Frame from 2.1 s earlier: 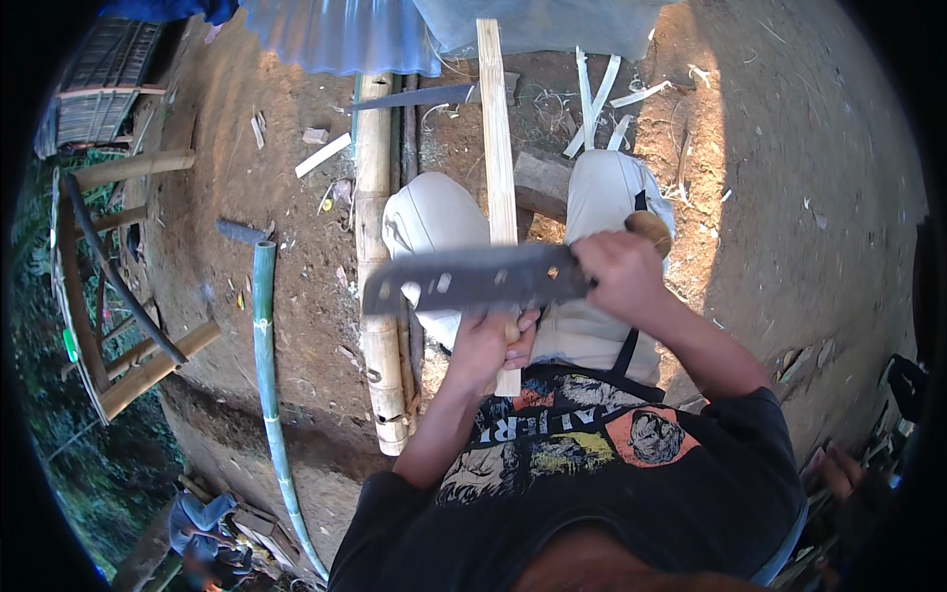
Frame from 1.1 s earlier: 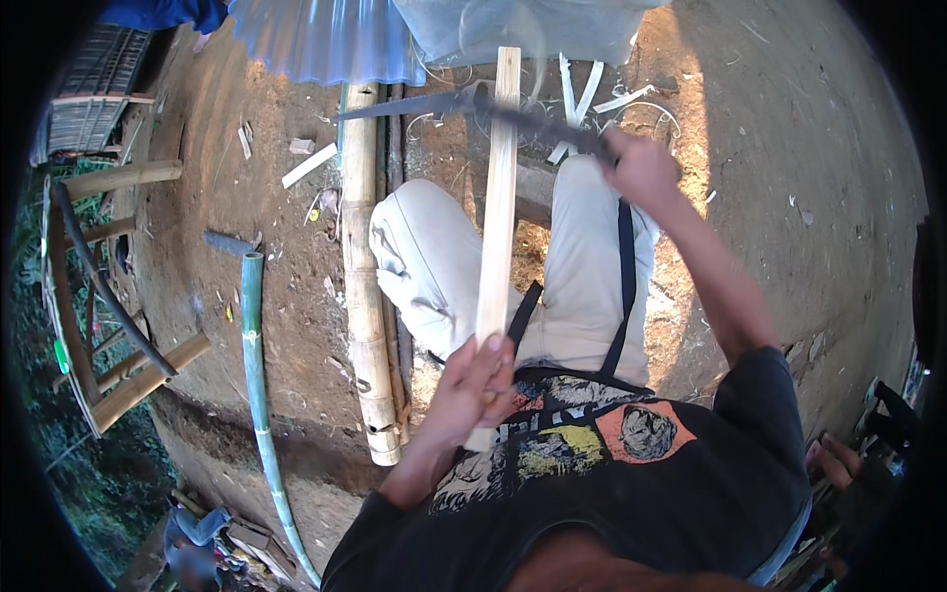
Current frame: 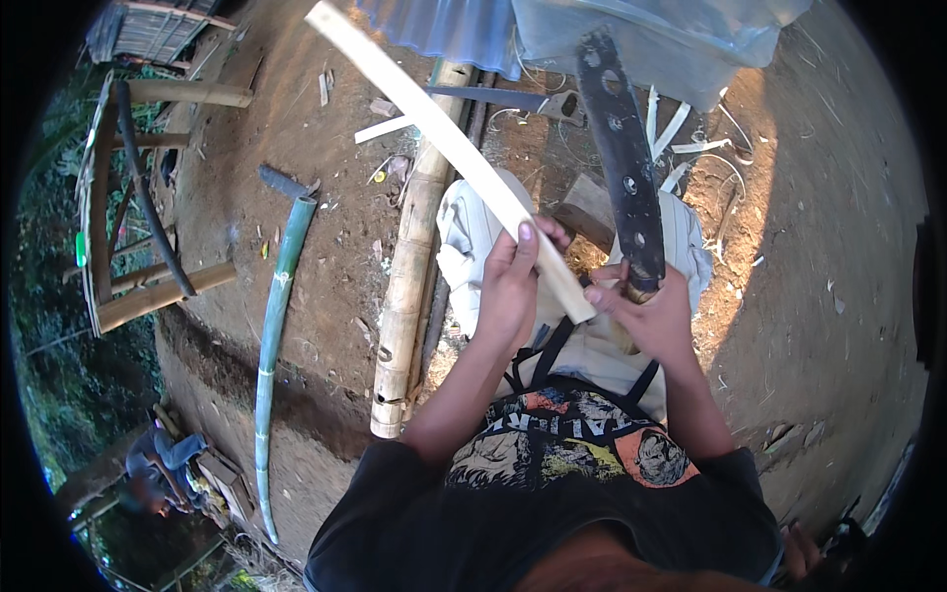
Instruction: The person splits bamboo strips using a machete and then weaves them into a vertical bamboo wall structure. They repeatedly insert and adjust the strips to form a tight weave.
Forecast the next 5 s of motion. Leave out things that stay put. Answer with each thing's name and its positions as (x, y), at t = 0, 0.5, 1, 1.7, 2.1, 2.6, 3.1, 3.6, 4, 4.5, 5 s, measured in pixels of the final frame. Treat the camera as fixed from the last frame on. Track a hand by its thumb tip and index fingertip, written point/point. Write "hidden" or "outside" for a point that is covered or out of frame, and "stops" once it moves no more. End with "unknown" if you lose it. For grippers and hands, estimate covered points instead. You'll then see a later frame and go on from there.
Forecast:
machete with holes in the blade: (629, 185) (722, 203) (804, 192) (555, 298) (577, 286) (605, 239) (559, 283) (666, 134) (544, 304) (590, 191) (586, 203)
bamboo strip, green on one side: (456, 148) (506, 207) (595, 247) (602, 201) (605, 203) (619, 193) (601, 184) (614, 219) (583, 183) (608, 233) (604, 244)
left hand: (526, 224)/(551, 229) (420, 197)/(344, 174) (468, 301)/(462, 305) (580, 316)/(579, 315) (578, 306)/(580, 313) (588, 308)/(590, 323) (583, 307)/(589, 320) (578, 355)/(579, 360) (561, 305)/(575, 321) (586, 324)/(591, 340) (587, 330)/(588, 346)
right hand: (595, 282)/(623, 284) (646, 284)/(674, 272) (760, 215)/(765, 225) (615, 297)/(627, 286) (643, 262)/(656, 255) (663, 254)/(668, 247) (631, 282)/(635, 275) (694, 198)/(701, 196) (605, 306)/(619, 296) (640, 239)/(651, 229) (632, 248)/(637, 240)

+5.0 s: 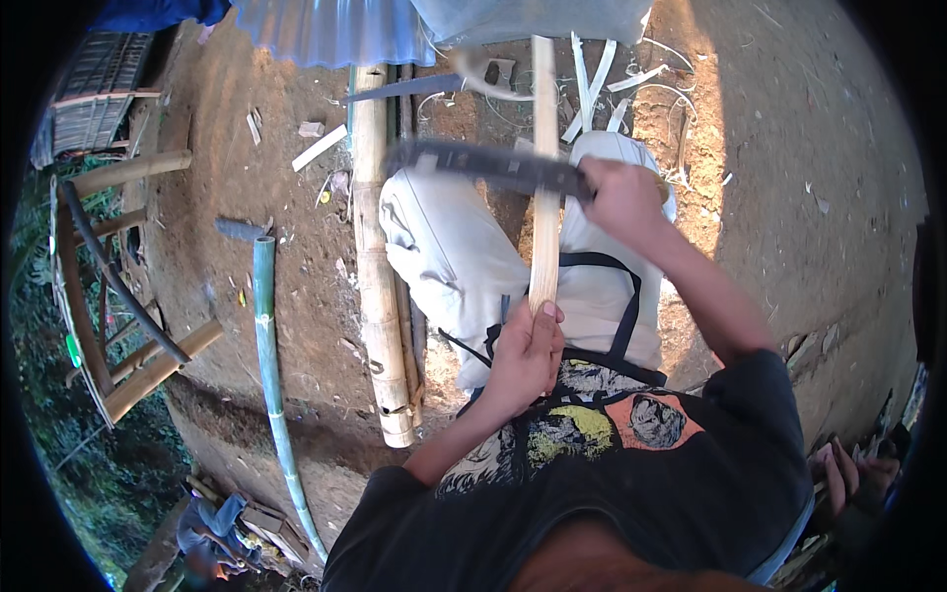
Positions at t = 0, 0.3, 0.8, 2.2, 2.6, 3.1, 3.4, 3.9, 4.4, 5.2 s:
machete with holes in the blade: (521, 170) (507, 235) (610, 61) (499, 177) (478, 300) (543, 90) (515, 186) (543, 79) (539, 110) (477, 306)
bamboo strip, green on one side: (546, 207) (532, 195) (503, 204) (497, 129) (501, 124) (570, 179) (538, 137) (506, 165) (512, 172) (502, 161)
left hand: (550, 300)/(558, 316) (538, 308)/(547, 325) (497, 347)/(510, 365) (482, 270)/(506, 274) (511, 304)/(518, 310) (551, 338)/(555, 345) (522, 300)/(527, 312) (492, 326)/(507, 341) (498, 337)/(513, 347) (510, 286)/(514, 317)
right hand: (581, 203)/(585, 193) (576, 223)/(580, 216) (629, 116)/(637, 116) (560, 184)/(583, 168) (551, 263)/(561, 249) (616, 138)/(624, 137) (598, 172)/(607, 166) (610, 105)/(619, 98) (611, 136)/(622, 128) (550, 282)/(559, 267)

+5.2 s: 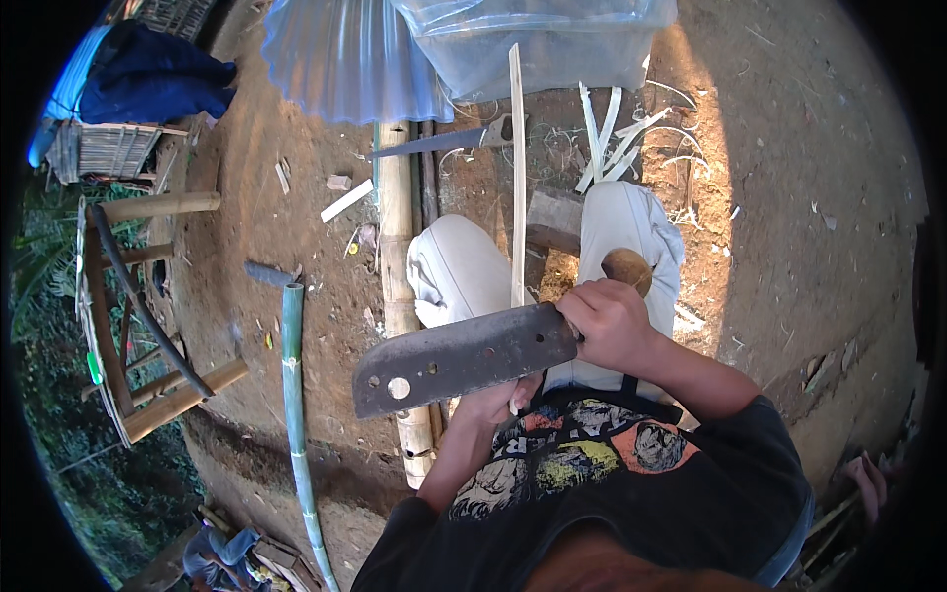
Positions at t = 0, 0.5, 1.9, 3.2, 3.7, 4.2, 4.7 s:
machete with holes in the blade: (500, 349) (539, 163) (622, 188) (528, 220) (519, 285) (588, 87) (502, 320)
bamboo strip, green on one side: (519, 215) (532, 227) (415, 281) (522, 265) (516, 232) (513, 266) (513, 258)
left hand: (530, 329)/(534, 358) (538, 379)/(537, 390) (506, 265)/(531, 276) (536, 323)/(535, 338) (525, 329)/(528, 349) (515, 361)/(515, 373) (519, 328)/(530, 359)
right hand: (566, 324)/(574, 310) (594, 198)/(605, 186) (567, 251)/(590, 245) (601, 255)/(601, 242) (600, 222)/(604, 219) (629, 142)/(638, 137) (576, 279)/(582, 270)

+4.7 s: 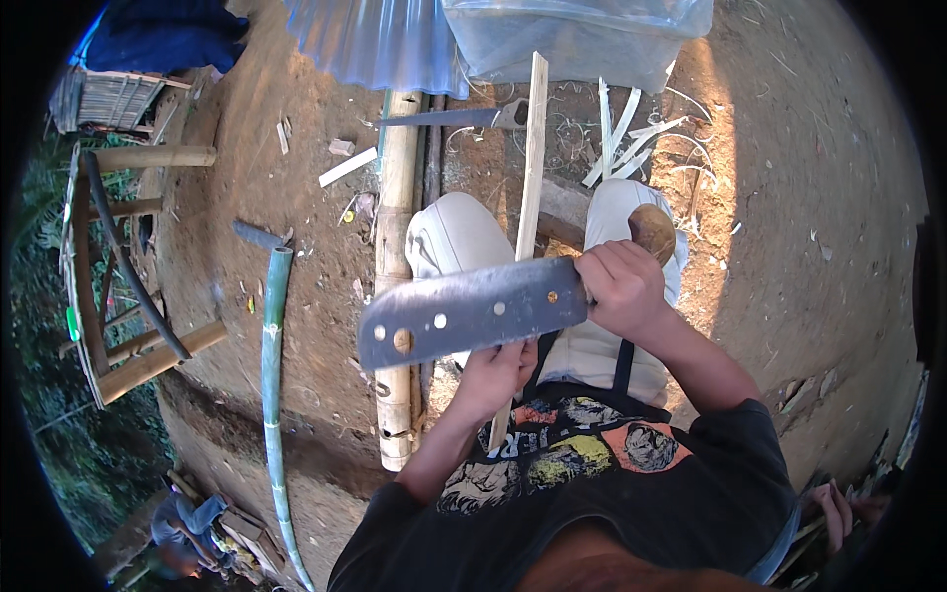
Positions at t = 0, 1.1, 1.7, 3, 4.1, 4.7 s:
machete with holes in the blade: (506, 303) (647, 164) (522, 205) (546, 120) (626, 64) (573, 182)
bamboo strip, green on one side: (525, 241) (492, 262) (522, 248) (531, 235) (403, 224) (370, 221)
left hand: (524, 314)/(531, 348) (490, 317)/(511, 325) (517, 307)/(537, 331) (510, 304)/(531, 344) (422, 283)/(458, 316) (359, 227)/(417, 211)
right hand: (586, 271)/(595, 262) (628, 168)/(640, 163) (599, 199)/(610, 189) (622, 135)/(639, 123) (621, 127)/(636, 147) (572, 293)/(600, 271)

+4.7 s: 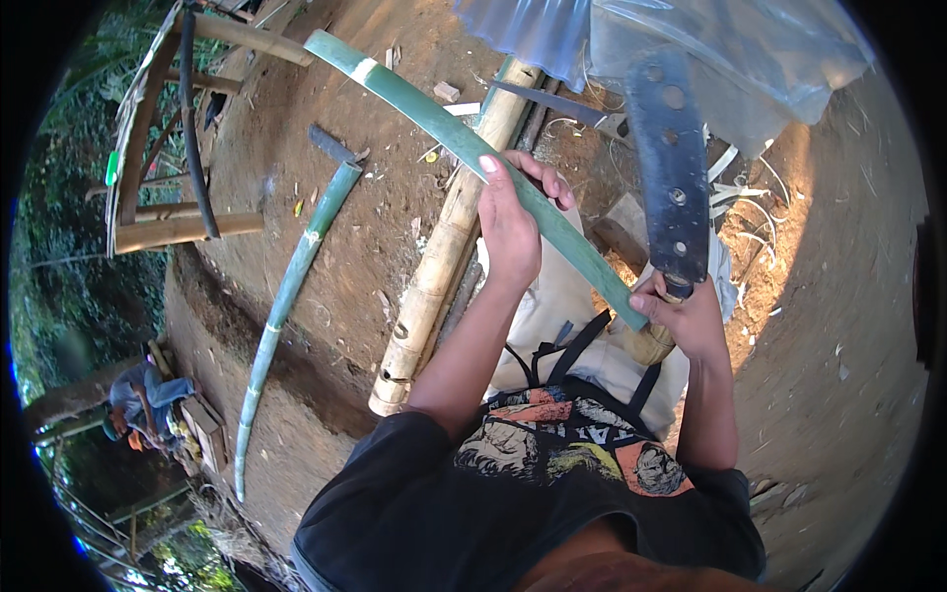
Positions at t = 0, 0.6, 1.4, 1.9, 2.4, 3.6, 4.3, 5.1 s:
machete with holes in the blade: (675, 200) (679, 204) (650, 227) (648, 248) hidden hidden hidden hidden
bamboo strip, green on one side: (481, 158) (428, 288) hidden hidden hidden outside hidden hidden
left hand: (475, 158)/(530, 167) (263, 233)/(296, 215) unknown
right hand: (632, 300)/(664, 290) (668, 251)/(681, 264) (680, 294)/(697, 285) (723, 341)/(729, 342) (219, 584)/(240, 571) outside unknown

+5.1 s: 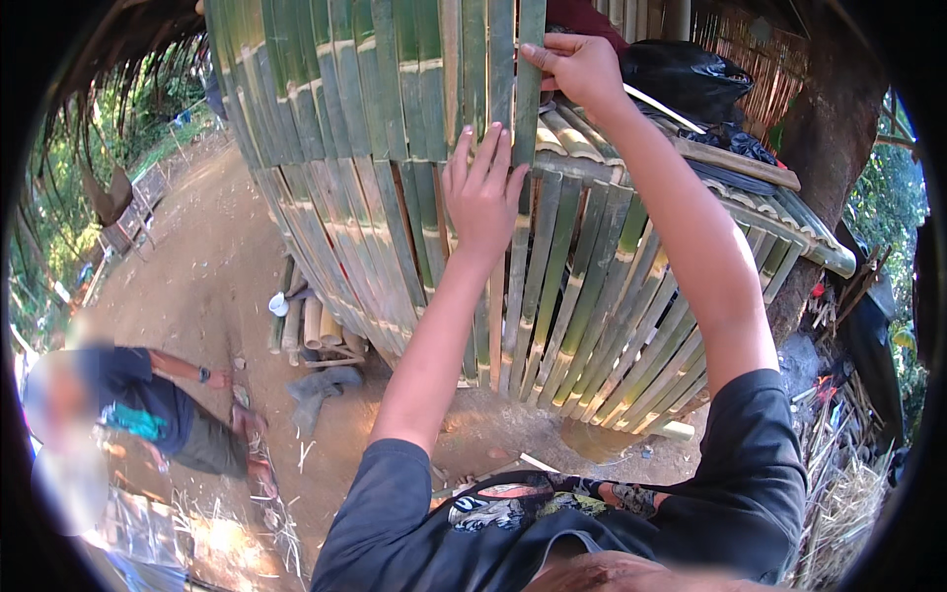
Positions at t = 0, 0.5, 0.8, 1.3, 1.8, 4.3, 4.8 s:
bamboo strip, green on one side: (530, 44) (538, 22) (537, 8) (539, 10) (536, 10) hidden hidden

